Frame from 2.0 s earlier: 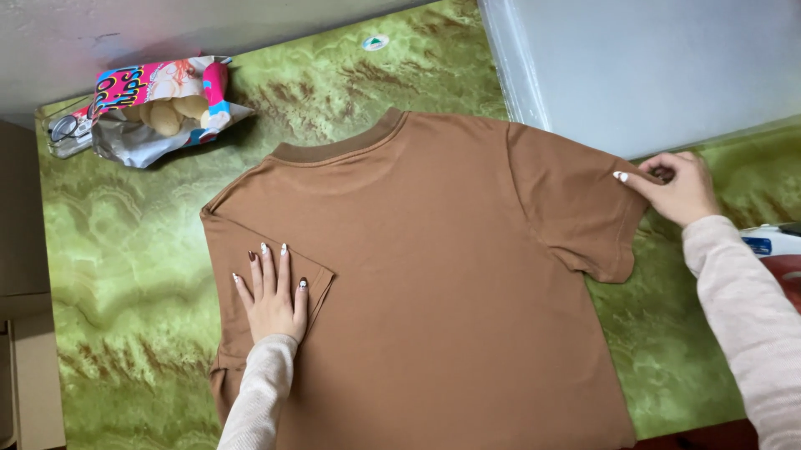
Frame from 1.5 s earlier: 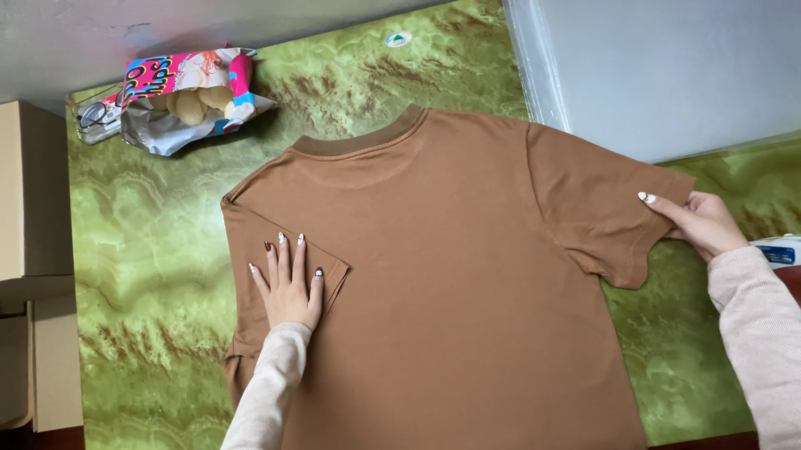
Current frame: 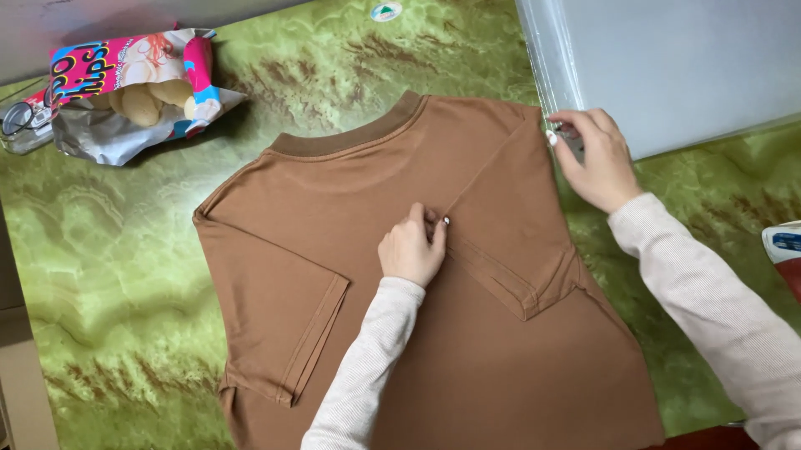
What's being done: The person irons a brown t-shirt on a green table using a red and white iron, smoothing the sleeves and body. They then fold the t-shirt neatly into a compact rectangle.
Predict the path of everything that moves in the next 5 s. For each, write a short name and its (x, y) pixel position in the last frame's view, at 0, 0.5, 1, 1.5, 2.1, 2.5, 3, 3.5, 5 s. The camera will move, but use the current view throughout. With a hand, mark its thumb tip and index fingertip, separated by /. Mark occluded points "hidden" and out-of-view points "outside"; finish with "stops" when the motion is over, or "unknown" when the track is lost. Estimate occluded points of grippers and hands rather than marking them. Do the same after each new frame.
brown t-shirt: (423, 297) (419, 297) (423, 300) (424, 305) (423, 303) (420, 312) (416, 310) (400, 282) (435, 386)
left hand: (446, 227)/(432, 224) (527, 206)/(533, 164) (543, 227)/(544, 179) (568, 268)/(573, 208) (529, 308)/(539, 264) (256, 248)/(234, 237) (222, 220)/(206, 223) (177, 172)/(168, 176) (326, 352)/(287, 327)
right hand: (555, 144)/(551, 123) (590, 303)/(598, 279) (586, 305)/(599, 293) (569, 307)/(562, 301) (579, 245)/(573, 230) (562, 159)/(560, 143) (527, 127)/(536, 131) (531, 72)/(551, 76) (510, 282)/(500, 249)

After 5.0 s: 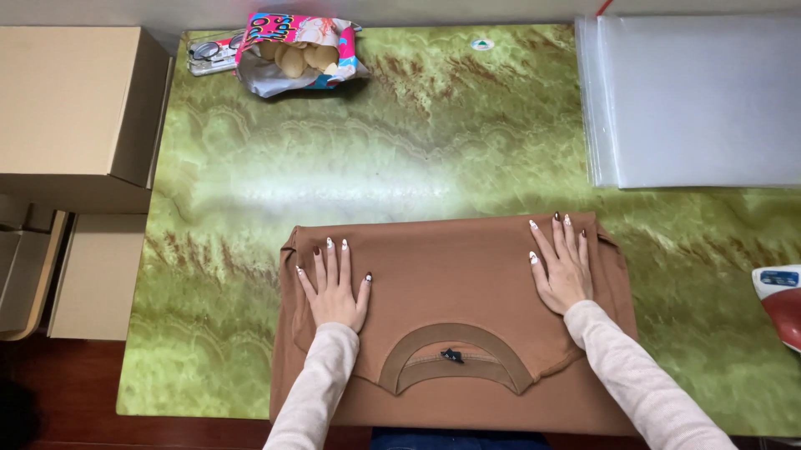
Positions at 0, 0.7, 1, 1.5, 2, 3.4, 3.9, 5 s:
brown t-shirt: (453, 325) (436, 279) (437, 263) (440, 252) (437, 240) (443, 242) (438, 255) (439, 254)
left hand: (368, 278)/(347, 245) (355, 220)/(335, 188) (352, 196)/(332, 164) (274, 151)/(273, 162) (298, 146)/(286, 166) (315, 193)/(303, 162) (354, 223)/(348, 190) (285, 154)/(267, 155)
right hand: (534, 255)/(531, 225) (511, 199)/(512, 169) (506, 174)/(506, 145) (582, 129)/(585, 135) (558, 120)/(569, 141) (533, 175)/(531, 146) (489, 213)/(481, 187) (551, 138)/(568, 127)

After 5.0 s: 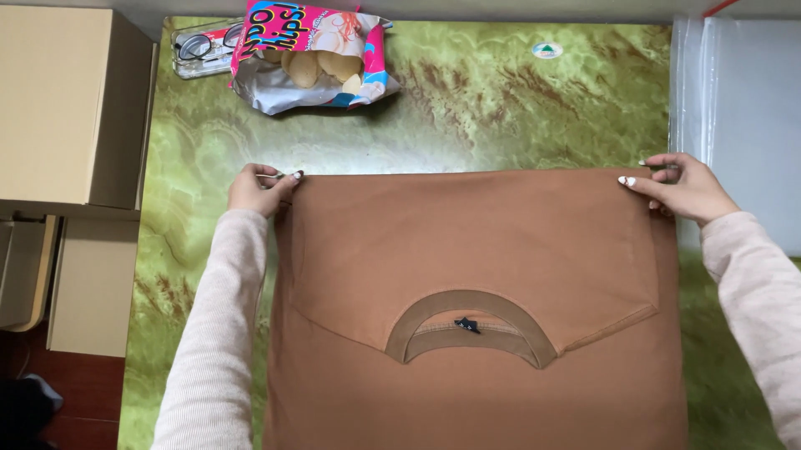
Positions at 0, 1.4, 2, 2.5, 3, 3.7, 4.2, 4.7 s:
brown t-shirt: (476, 312) (479, 351) (478, 351) (480, 357) (478, 349) (477, 355) stops
left hand: (296, 180)/(273, 177) (282, 413)/(296, 408) (274, 364)/(270, 374) (308, 393)/(292, 382) (310, 384)/(275, 376) (440, 447)/(464, 421) (337, 433)/(356, 406) (420, 369)/(431, 335)
right hand: (627, 181)/(647, 164) (670, 385)/(660, 387) (662, 368)/(655, 371) (653, 392)/(653, 384) (651, 385)/(682, 364) outside/(480, 436) (628, 440)/(604, 415) (527, 359)/(510, 336)

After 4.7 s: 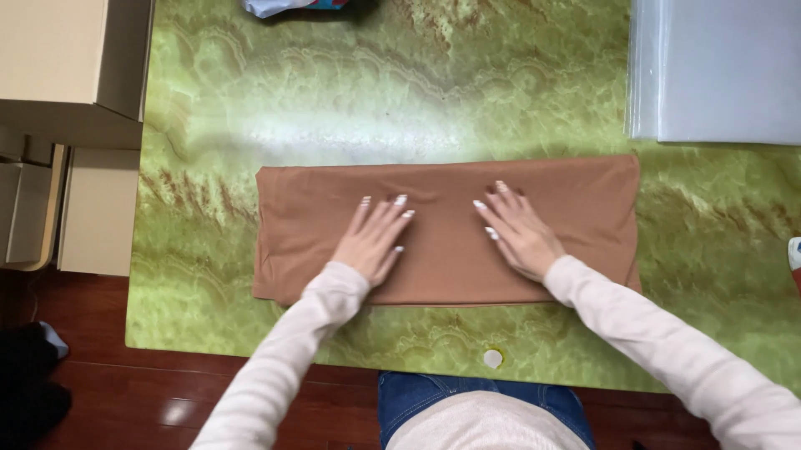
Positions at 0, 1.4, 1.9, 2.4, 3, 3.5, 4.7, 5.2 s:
brown t-shirt: (448, 233) (448, 233) (448, 233) (448, 233) (454, 229) (511, 239) (473, 240) (469, 243)
left hand: (399, 247)/(409, 211) (397, 208)/(394, 168) (368, 207)/(351, 175) (290, 245)/(277, 217) (428, 208)/(431, 172) (498, 207)/(498, 170) (367, 193)/(406, 205) (402, 199)/(395, 205)
right hand: (495, 234)/(479, 209) (506, 210)/(502, 176) (555, 212)/(562, 180) (598, 234)/(644, 200) (621, 222)/(615, 218) (707, 239)/(691, 214) (392, 256)/(412, 183) (486, 179)/(481, 166)

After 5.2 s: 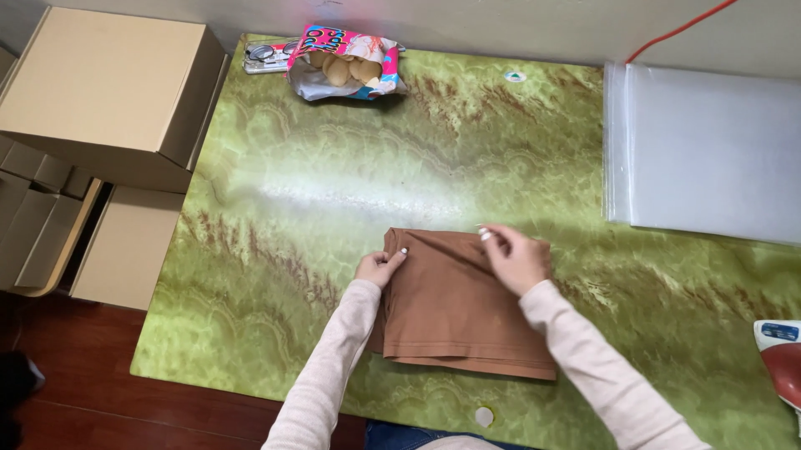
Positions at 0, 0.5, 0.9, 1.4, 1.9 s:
left hand: (407, 257)/(399, 262) (398, 259)/(395, 258) (402, 278)/(390, 283) (390, 285)/(370, 288) (385, 329)/(373, 337)
right hand: (483, 244)/(479, 232) (522, 243)/(529, 248) (527, 242)/(525, 243) (520, 244)/(531, 228) (439, 351)/(421, 325)

